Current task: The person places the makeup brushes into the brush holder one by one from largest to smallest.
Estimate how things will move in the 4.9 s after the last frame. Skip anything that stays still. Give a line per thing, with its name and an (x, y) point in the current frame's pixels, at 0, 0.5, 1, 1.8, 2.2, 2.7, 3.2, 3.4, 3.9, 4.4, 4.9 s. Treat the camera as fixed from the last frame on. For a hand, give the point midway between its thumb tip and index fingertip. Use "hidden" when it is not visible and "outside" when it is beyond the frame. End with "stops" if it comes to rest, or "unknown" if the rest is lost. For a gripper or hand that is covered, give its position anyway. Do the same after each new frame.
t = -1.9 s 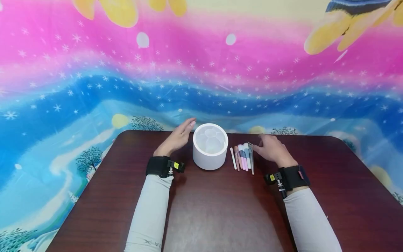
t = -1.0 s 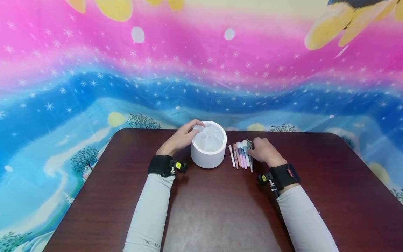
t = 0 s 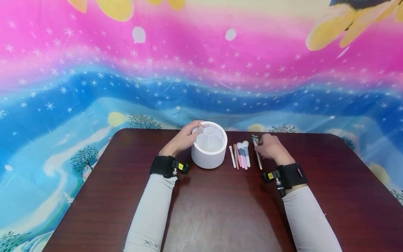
long gold makeup brush: (258, 152) (257, 134) (251, 113) (234, 114) (230, 117) (229, 118) (226, 122) (225, 123) (223, 125) (213, 122) (213, 122)
right hand: (259, 150) (259, 128) (255, 107) (238, 112) (234, 114) (230, 117) (228, 121) (227, 121) (226, 127) (226, 123) (236, 119)

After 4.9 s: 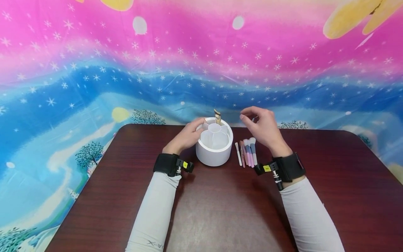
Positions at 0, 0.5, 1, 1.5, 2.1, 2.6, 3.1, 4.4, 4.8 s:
white makeup brush with cream bristles: (254, 151) (254, 151) (254, 151) (254, 151) (254, 151) (256, 151) (259, 147) (251, 124) (249, 120)
right hand: (243, 115) (255, 116) (260, 125) (259, 140) (260, 150) (260, 151) (263, 147) (254, 123) (251, 118)

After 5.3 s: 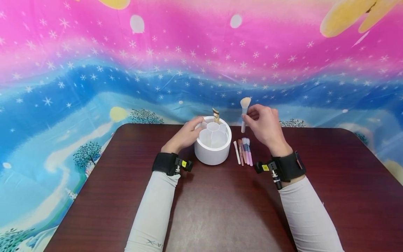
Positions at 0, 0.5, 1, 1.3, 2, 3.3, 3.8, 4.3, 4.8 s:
white makeup brush with cream bristles: (244, 115) (241, 111) (237, 110) (232, 114) (231, 114) (222, 121) stops
right hand: (246, 115) (243, 112) (238, 111) (234, 114) (234, 115) (237, 117) (245, 114) (254, 116) (256, 121)

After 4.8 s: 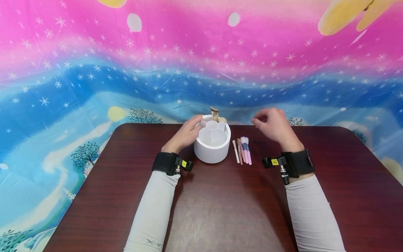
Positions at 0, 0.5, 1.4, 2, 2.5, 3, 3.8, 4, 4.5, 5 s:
pink makeup brush with narrow head: (248, 151) (248, 151) (248, 151) (249, 151) (253, 152) (256, 146) (252, 130) (251, 126) (247, 119) (243, 118)
right hand: (255, 119) (254, 125) (251, 142) (252, 147) (254, 148) (258, 144) (253, 126) (252, 122) (250, 117) (246, 115)

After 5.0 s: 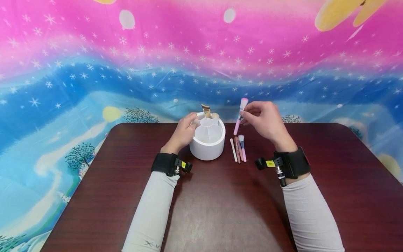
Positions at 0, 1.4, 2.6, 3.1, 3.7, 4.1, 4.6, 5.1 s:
pink makeup brush with narrow head: (240, 116) (226, 120) (221, 121) stops
right hand: (243, 113) (229, 119) (228, 124) (234, 121) (243, 125) (246, 133) (247, 141) (248, 145)

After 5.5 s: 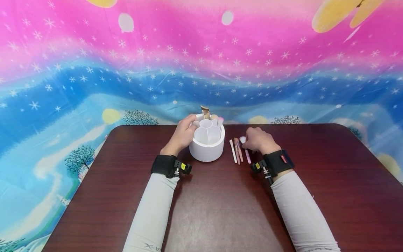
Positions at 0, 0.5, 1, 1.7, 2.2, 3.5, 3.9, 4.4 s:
pink makeup brush with wide head: (246, 150) (248, 150) (248, 140) (243, 126) (240, 118) (230, 115) (226, 118) (224, 122)
right hand: (249, 147) (250, 147) (251, 140) (244, 126) (242, 118) (233, 116) (228, 120) (226, 123)

